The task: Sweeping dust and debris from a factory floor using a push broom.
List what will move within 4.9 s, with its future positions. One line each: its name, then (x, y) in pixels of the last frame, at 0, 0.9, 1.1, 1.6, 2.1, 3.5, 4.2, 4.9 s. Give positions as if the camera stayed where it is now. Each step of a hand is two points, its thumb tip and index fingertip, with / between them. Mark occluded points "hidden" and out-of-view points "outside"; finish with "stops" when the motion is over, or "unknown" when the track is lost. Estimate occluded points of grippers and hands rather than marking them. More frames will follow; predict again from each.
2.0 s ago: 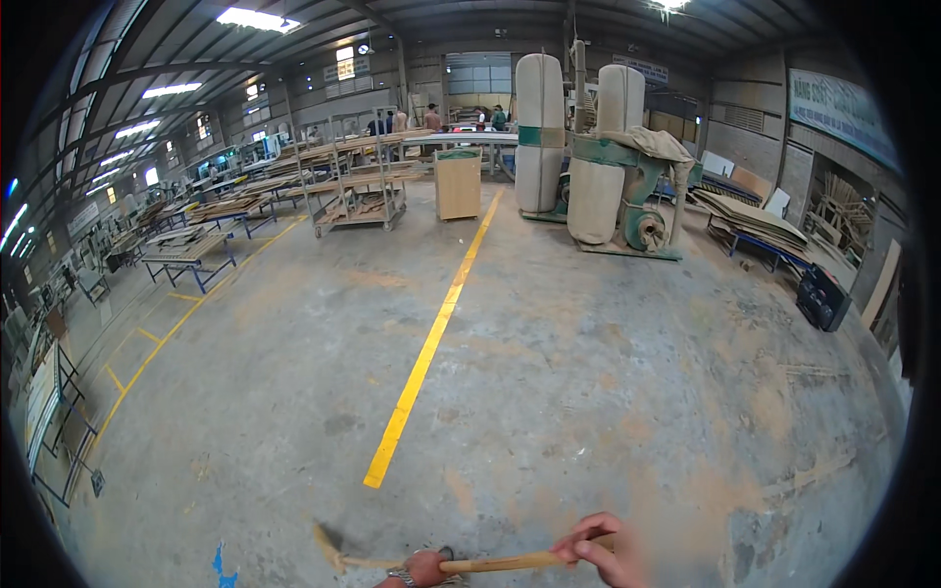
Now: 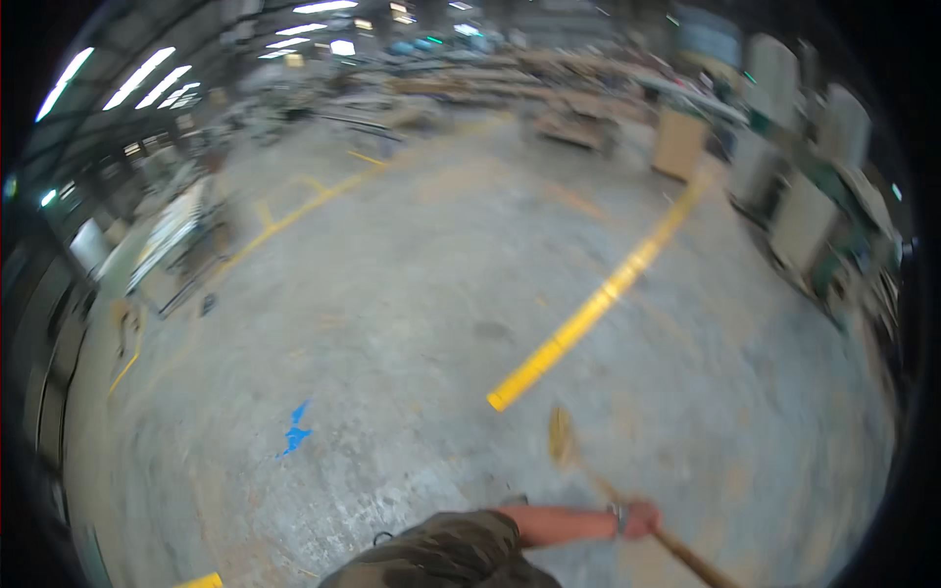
broom with bamboo handle: (647, 526) outside outside (645, 539) outside outside (722, 576) outside
left hand: (648, 530)/(648, 528) outside outside (600, 528)/(603, 524) outside outside (682, 557)/(685, 554) outside

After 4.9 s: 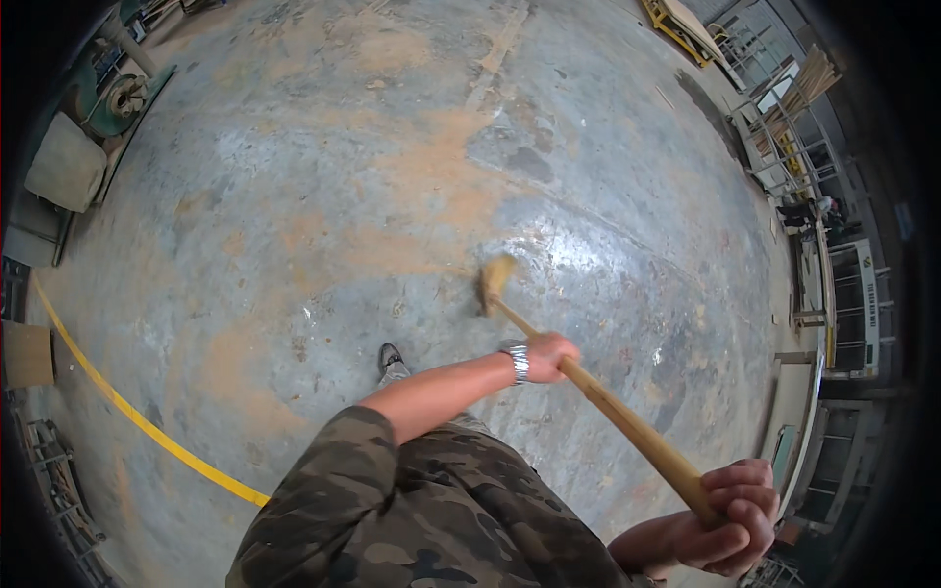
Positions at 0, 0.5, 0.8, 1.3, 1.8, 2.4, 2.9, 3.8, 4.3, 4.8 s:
broom with bamboo handle: (566, 365) (364, 320) (465, 336) (630, 263) (509, 198) (612, 190) (538, 103) (597, 114) (588, 64) (509, 79)
left hand: (577, 376)/(563, 366) (375, 329)/(361, 331) (473, 359)/(461, 352) (626, 306)/(620, 299) (474, 240)/(462, 240) (615, 238)/(603, 234) (553, 168)/(538, 166) (599, 169)/(592, 163) (585, 121)/(570, 117) (494, 127)/(489, 126)
right hand: (743, 544)/(742, 499) (584, 312)/(570, 325) (781, 349)/(755, 342) (823, 315)/(808, 308) (691, 182)/(677, 194) (866, 197)/(849, 188) (683, 31)/(669, 41) (803, 83)/(789, 87) (709, 37)/(702, 24) (656, 54)/(651, 49)

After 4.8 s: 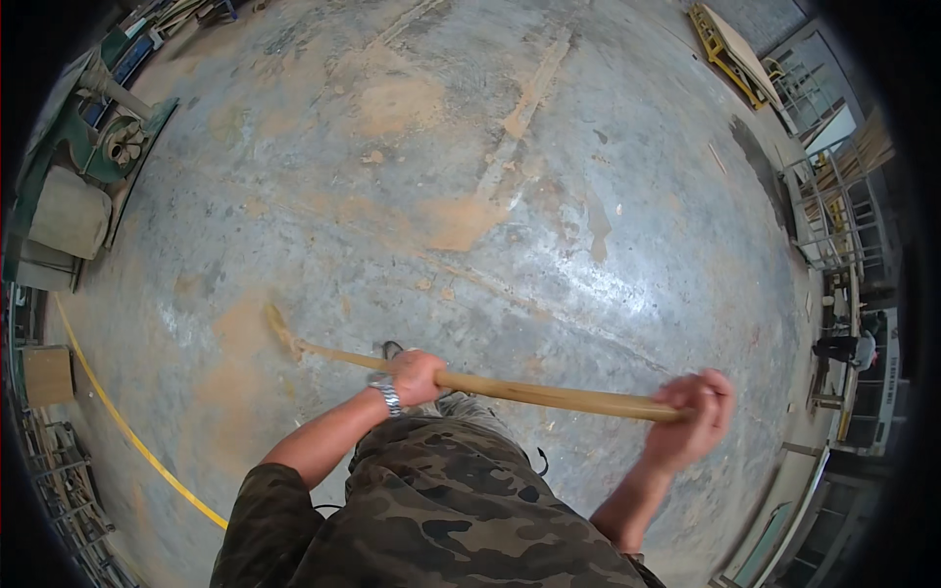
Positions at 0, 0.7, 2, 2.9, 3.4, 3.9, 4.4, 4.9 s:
broom with bamboo handle: (445, 379) (468, 284) (555, 186) (466, 170) (349, 129) (335, 125) (371, 40) (326, 90)
left hand: (443, 385)/(437, 381) (519, 300)/(502, 300) (577, 235)/(562, 229) (475, 175)/(466, 173) (389, 149)/(381, 147) (368, 155)/(366, 158) (419, 83)/(412, 85) (344, 129)/(340, 133)
right hand: (707, 389)/(706, 373) (589, 498)/(607, 478) (684, 195)/(685, 169) unknown

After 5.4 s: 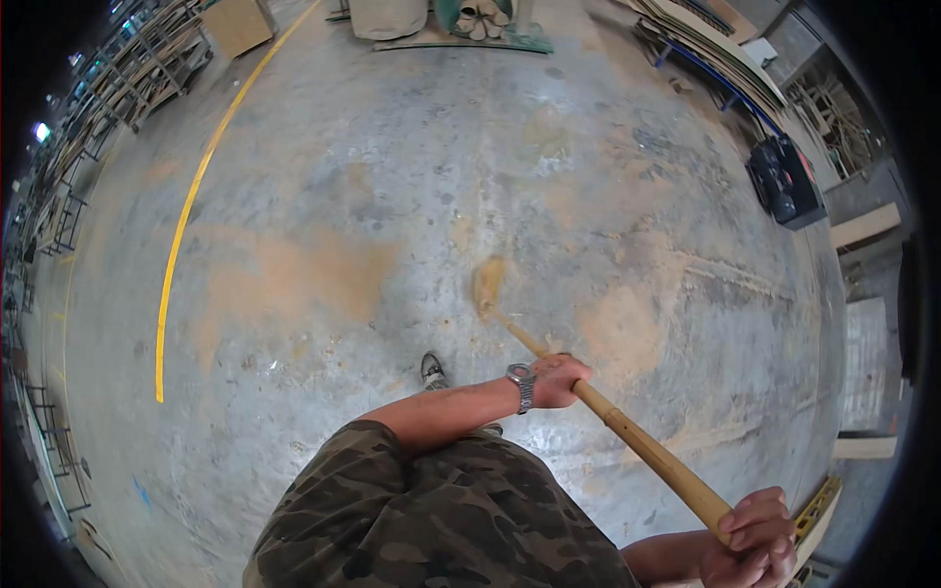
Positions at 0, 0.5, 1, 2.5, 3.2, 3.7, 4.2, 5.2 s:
broom with bamboo handle: (581, 388) (475, 297) (531, 244) (352, 133) (345, 142) (374, 61) (361, 77) (247, 177)
left hand: (576, 390)/(576, 388) (485, 309)/(486, 305) (545, 281)/(542, 275) (384, 148)/(382, 148) (384, 167)/(380, 171) (396, 76)/(393, 76) (384, 91)/(379, 94) (270, 188)/(272, 189)
right hand: (768, 557)/(779, 539) (731, 367)/(731, 346) (763, 267)/(737, 272) outside outside outside outside (259, 40)/(256, 45)

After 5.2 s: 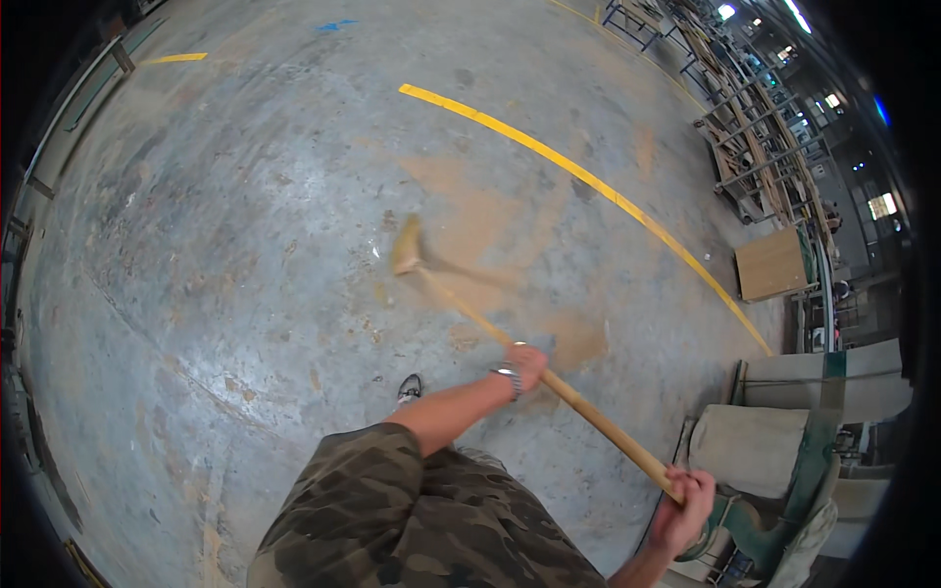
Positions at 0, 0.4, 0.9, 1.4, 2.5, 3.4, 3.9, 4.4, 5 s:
broom with bamboo handle: (541, 373) (625, 398) (511, 399) (664, 410) (677, 413) (385, 183) (575, 221) (595, 208) (580, 260)
left hand: (532, 368)/(531, 368) (604, 403)/(606, 400) (478, 402)/(477, 400) (639, 414)/(639, 411) (641, 419)/(643, 414) (372, 215)/(369, 212) (585, 264)/(584, 265) (578, 255)/(572, 249) (558, 296)/(558, 296)
right hand: (693, 484)/(691, 475) (749, 557)/(758, 540) (678, 448)/(677, 443) (772, 533)/(783, 517) (786, 549)/(793, 537) (502, 160)/(492, 164) (739, 273)/(734, 283) (789, 296)/(774, 317) (759, 312)/(749, 331)

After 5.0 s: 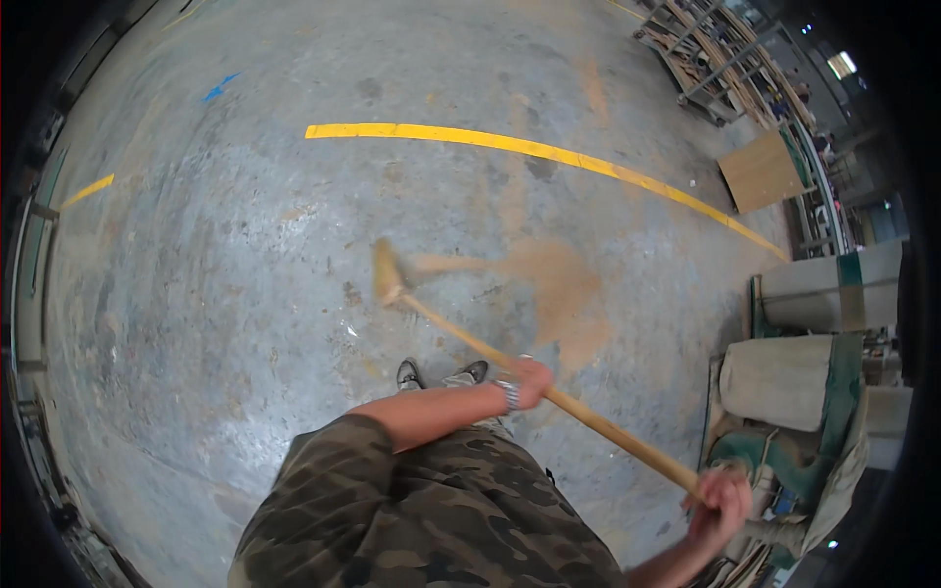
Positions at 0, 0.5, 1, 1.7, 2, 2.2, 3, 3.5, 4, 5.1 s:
broom with bamboo handle: (543, 388) (651, 402) (386, 297) (380, 187) (525, 229) (581, 235) (378, 109) (465, 58) (455, 54) (243, 26)
left hand: (533, 389)/(534, 387) (641, 415)/(638, 407) (377, 310)/(371, 309) (393, 217)/(392, 216) (541, 268)/(542, 267) (588, 288)/(585, 284) (371, 150)/(368, 148) (498, 124)/(496, 121) (456, 57)/(452, 56) (257, 71)/(252, 77)
right hand: (734, 485)/(720, 498) (777, 578)/(768, 569) (568, 302)/(554, 303) (538, 156)/(524, 170) (744, 299)/(723, 316) (772, 283)/(743, 298) (482, 73)/(469, 80) outside unknown

